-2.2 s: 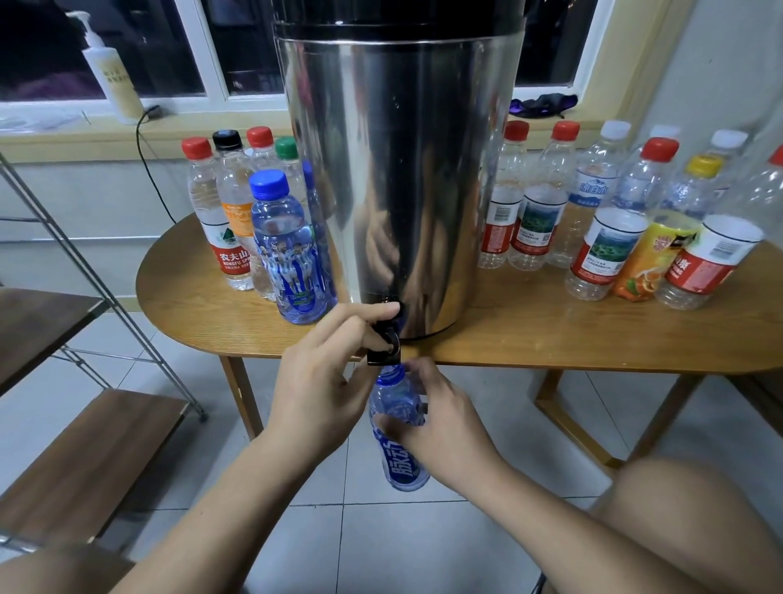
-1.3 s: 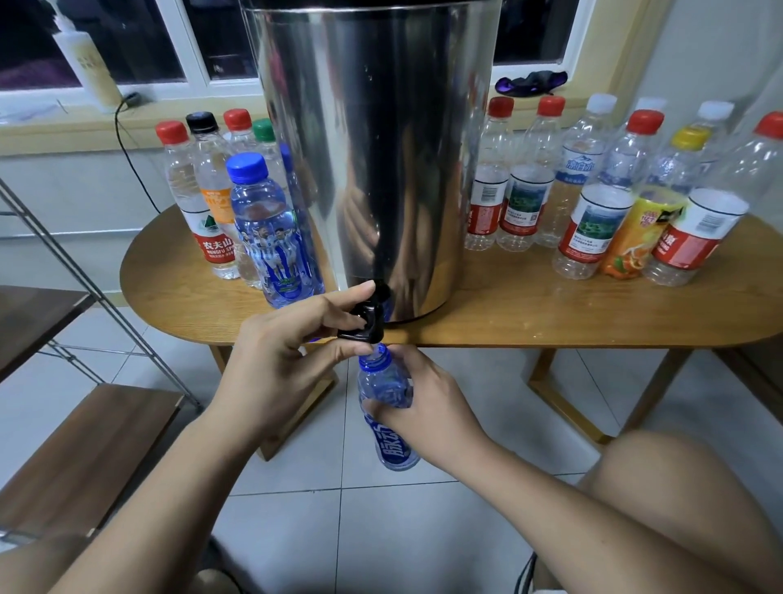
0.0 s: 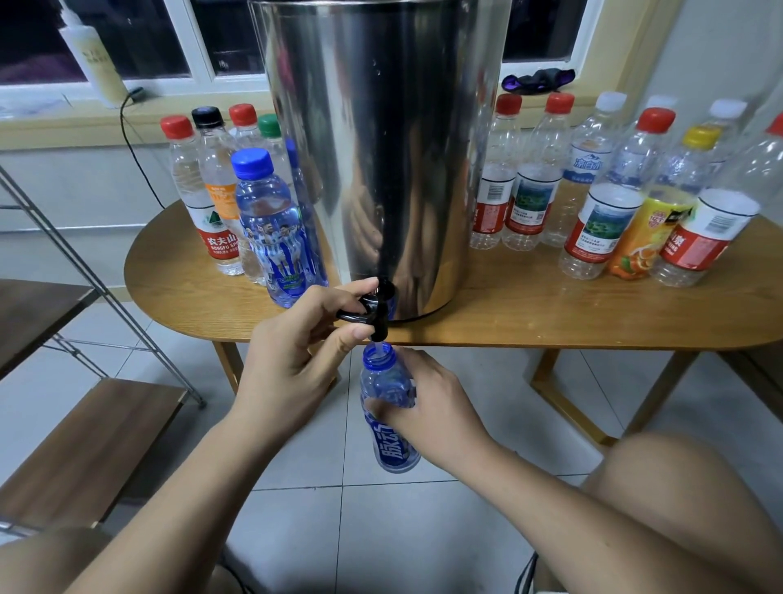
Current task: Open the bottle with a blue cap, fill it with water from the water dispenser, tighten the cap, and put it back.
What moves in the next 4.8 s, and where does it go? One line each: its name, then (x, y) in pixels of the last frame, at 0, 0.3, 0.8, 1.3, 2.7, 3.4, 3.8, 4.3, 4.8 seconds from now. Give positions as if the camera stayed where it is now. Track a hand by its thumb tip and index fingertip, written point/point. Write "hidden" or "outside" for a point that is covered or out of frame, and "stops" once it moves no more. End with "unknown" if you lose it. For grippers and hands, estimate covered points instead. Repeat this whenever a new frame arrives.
left hand: (361, 321)/(353, 314) (362, 318)/(352, 311) (363, 323)/(352, 313) (363, 324)/(354, 311) (364, 324)/(354, 313) (361, 324)/(354, 313) (368, 330)/(357, 320) (374, 344)/(366, 332) (372, 346)/(363, 332)

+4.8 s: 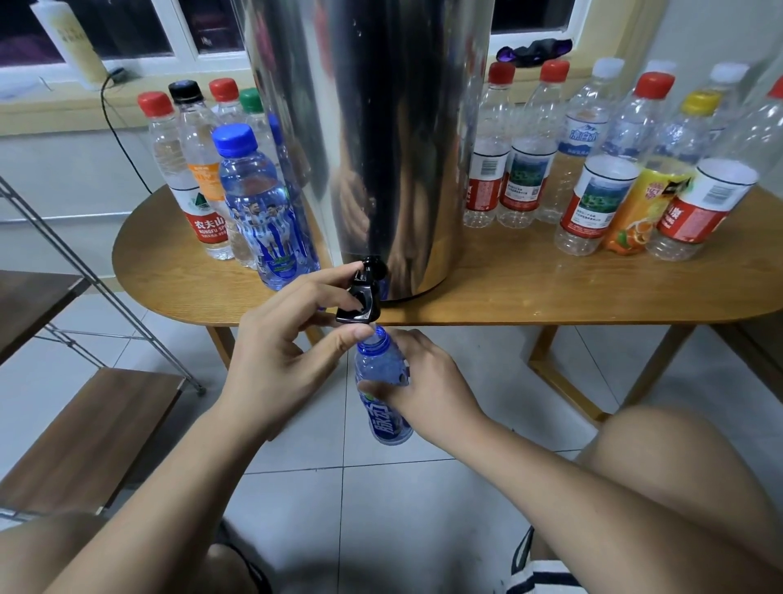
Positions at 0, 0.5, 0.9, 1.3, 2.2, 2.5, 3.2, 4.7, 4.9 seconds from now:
black dispenser tap lever: (358, 305) (359, 304) (359, 304) (359, 304) (359, 306) (359, 305) (359, 306) (363, 260) (363, 260)
left hand: (364, 325)/(354, 312) (363, 324)/(354, 312) (363, 324)/(352, 312) (362, 323)/(353, 311) (361, 323)/(352, 310) (363, 322)/(352, 309) (360, 322)/(349, 311) (323, 313)/(309, 290) (324, 315)/(312, 295)

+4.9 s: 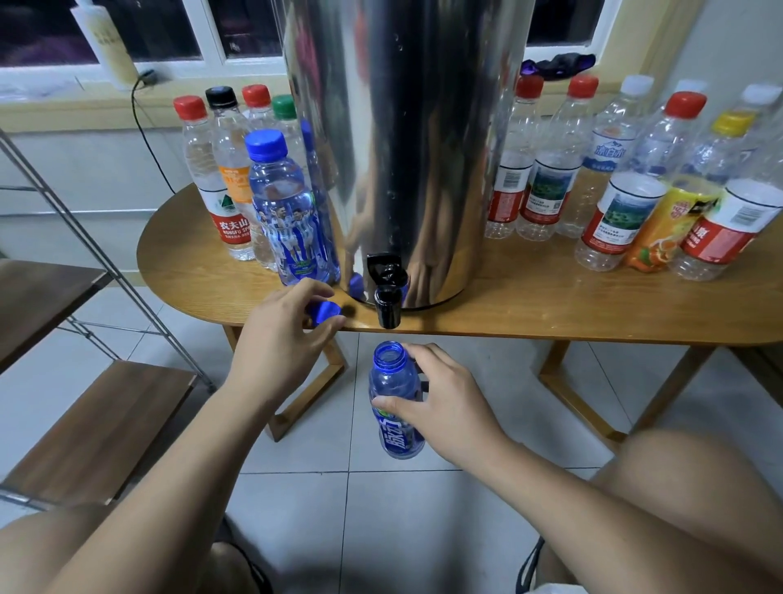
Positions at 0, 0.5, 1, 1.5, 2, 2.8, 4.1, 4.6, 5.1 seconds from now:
blue plastic bottle with blue label: (396, 403) (388, 413) (388, 420) (384, 422) (390, 416) (387, 418) (399, 415) (410, 412) (413, 400)
blue bottle cap: (323, 312) (374, 360) (377, 370) (364, 373) (373, 372) (371, 372) (377, 368) (407, 354) (440, 341)
left hand: (343, 319)/(331, 299) (387, 374)/(377, 352) (388, 389)/(396, 361) (395, 384)/(360, 370) (384, 396)/(394, 352) (390, 391)/(380, 366) (404, 380)/(392, 358) (410, 440)/(396, 359) (421, 435)/(394, 395)
right hand: (376, 400)/(393, 350) (368, 411)/(383, 369) (367, 422)/(382, 381) (363, 428)/(377, 386) (369, 419)/(382, 377) (367, 424)/(381, 380) (377, 424)/(386, 381) (393, 408)/(399, 357) (409, 402)/(420, 349)

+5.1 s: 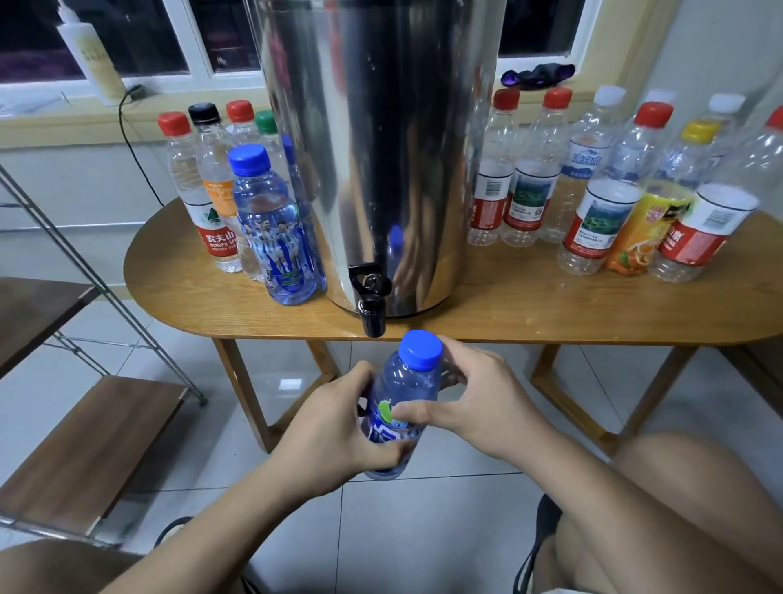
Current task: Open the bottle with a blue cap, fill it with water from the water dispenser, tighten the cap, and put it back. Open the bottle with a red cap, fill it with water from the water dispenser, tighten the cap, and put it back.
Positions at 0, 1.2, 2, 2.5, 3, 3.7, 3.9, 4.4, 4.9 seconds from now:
blue plastic bottle with blue label: (398, 408) (210, 239) stops
blue bottle cap: (421, 349) (176, 168) stops
clear bottle with red and white mountain label: (609, 196) (609, 196) (609, 196) (608, 193) (555, 227) (436, 342) (424, 368) (405, 430) (407, 442)
red bottle cap: (653, 114) (653, 114) (653, 114) (650, 109) (594, 143) (455, 312) (434, 319) (370, 374) (354, 369)
left hand: (408, 443)/(381, 403) (247, 259)/(199, 231) (309, 335)/(287, 314) (369, 374)/(362, 356) (379, 386)/(375, 369) (365, 370)/(360, 355) (364, 360)/(362, 352) (370, 384)/(387, 366) (381, 372)/(360, 376)
right hand: (395, 409)/(405, 357) (419, 369)/(420, 348) (614, 165)/(641, 142) (591, 161)/(661, 106) (535, 217)/(585, 199) (408, 361)/(442, 308) (399, 382)/(425, 339) (375, 437)/(389, 381) (369, 445)/(390, 386)

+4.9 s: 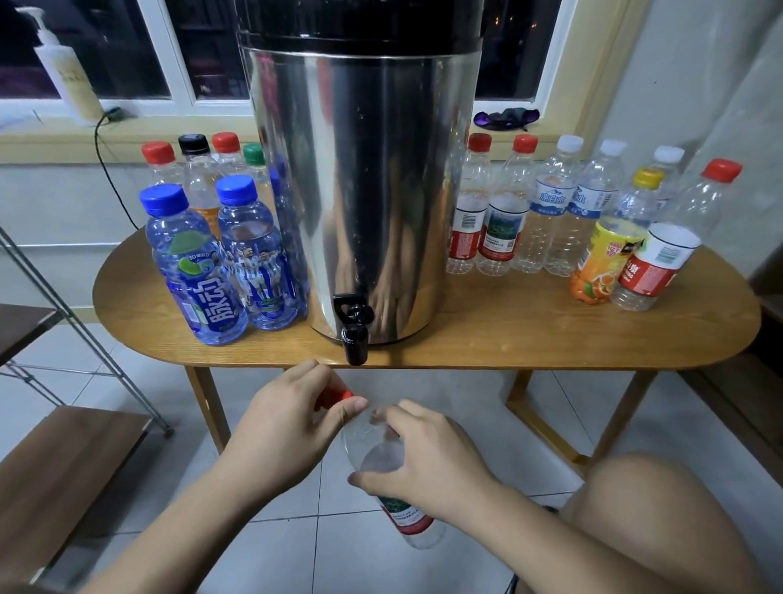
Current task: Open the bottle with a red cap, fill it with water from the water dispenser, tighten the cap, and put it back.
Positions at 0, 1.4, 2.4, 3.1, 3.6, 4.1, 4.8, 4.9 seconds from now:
clear bottle with red and white mountain label: (388, 472) (381, 439) (372, 437) (370, 438) stops
red bottle cap: (336, 398) (293, 342) (301, 342) stops
left hand: (363, 401)/(342, 405) (314, 347)/(295, 327) (352, 331)/(345, 320) (353, 331)/(345, 326) stops
right hand: (350, 475)/(371, 414) (352, 438)/(381, 390) (346, 435)/(376, 387) (345, 438)/(374, 394) (344, 440)/(374, 398) stops

